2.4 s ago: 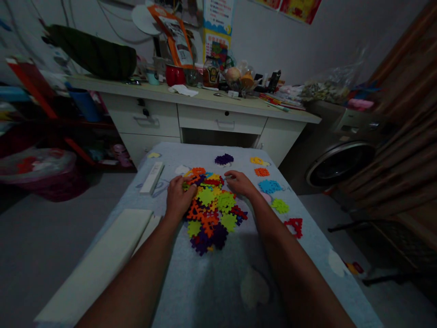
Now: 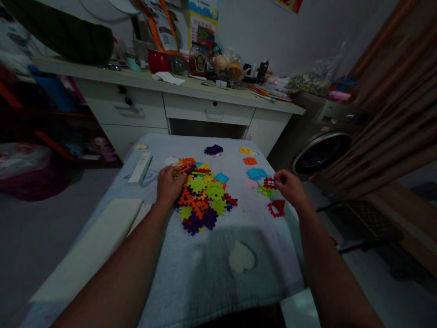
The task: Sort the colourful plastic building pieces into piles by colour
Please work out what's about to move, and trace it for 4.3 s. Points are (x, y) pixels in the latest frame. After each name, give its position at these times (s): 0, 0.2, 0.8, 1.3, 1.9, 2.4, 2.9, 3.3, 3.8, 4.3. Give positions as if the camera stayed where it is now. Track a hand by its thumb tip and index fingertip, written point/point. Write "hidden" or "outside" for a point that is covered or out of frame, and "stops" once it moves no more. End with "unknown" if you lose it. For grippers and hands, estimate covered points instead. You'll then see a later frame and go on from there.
red square building piece: (270, 183) (285, 195) (279, 205) (279, 206) (280, 208) hidden hidden hidden hidden hidden
blue building piece: (222, 178) (222, 178) (222, 178) (222, 178) (221, 178) (249, 167) (263, 170) (261, 173) stops
right hand: (276, 183)/(274, 180) (289, 196)/(286, 195) (273, 209)/(275, 202) (266, 207)/(267, 199) (228, 184)/(220, 179) (254, 164)/(252, 161) (271, 169)/(269, 167) (268, 169)/(267, 165) (222, 185)/(220, 183) (223, 180)/(223, 176)

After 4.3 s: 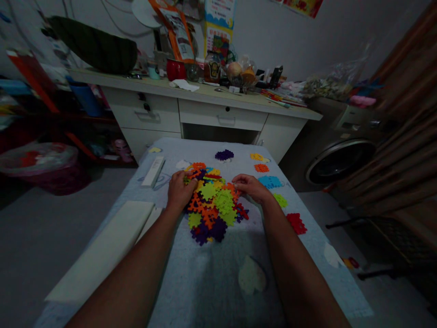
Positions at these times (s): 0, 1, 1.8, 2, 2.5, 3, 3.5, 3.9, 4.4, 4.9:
orange building piece: (232, 189) (233, 185) (268, 167) stops
yellow building piece: hidden hidden hidden hidden (215, 172) (214, 172) (215, 173) (227, 170) (254, 153) (257, 156)
right hand: (233, 187)/(234, 183) (236, 189)/(237, 184) (271, 173)/(271, 169) (273, 174)/(272, 169) (254, 162)/(253, 160) (216, 176)/(214, 169) (218, 178)/(216, 169) (229, 177)/(226, 166) (255, 157)/(257, 155) (260, 158)/(260, 158)

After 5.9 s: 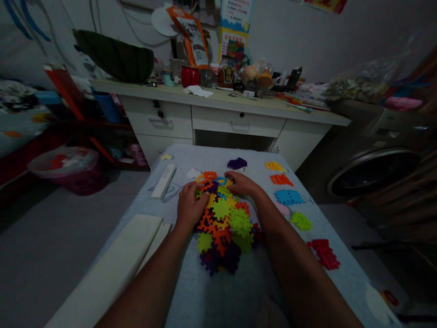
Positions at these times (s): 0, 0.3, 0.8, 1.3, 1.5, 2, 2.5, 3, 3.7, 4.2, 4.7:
yellow building piece: (229, 181) (231, 182) (252, 174) (265, 163) (266, 165) (270, 167) stops
red square building piece: (239, 193) (239, 193) (239, 193) (239, 193) (239, 193) (239, 193) (241, 192) (247, 194) (291, 205) (324, 250) (317, 253)
right hand: (230, 188)/(223, 176) (232, 189)/(227, 177) (255, 179)/(252, 172) (267, 166)/(267, 162) (269, 166)/(268, 164) (249, 189)/(243, 182) (246, 196)/(241, 193) (249, 195)/(249, 190) (291, 214)/(284, 200) (330, 265)/(313, 243) (320, 268)/(305, 242)

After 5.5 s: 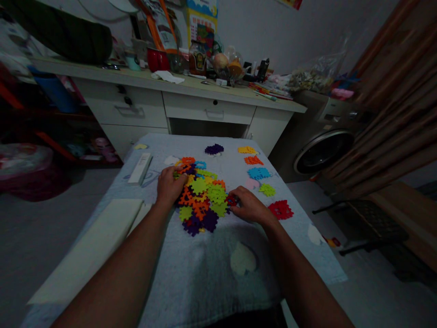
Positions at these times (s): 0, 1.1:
red triangular building piece: (232, 200) (297, 207)
right hand: (233, 208)/(229, 200) (292, 211)/(291, 204)

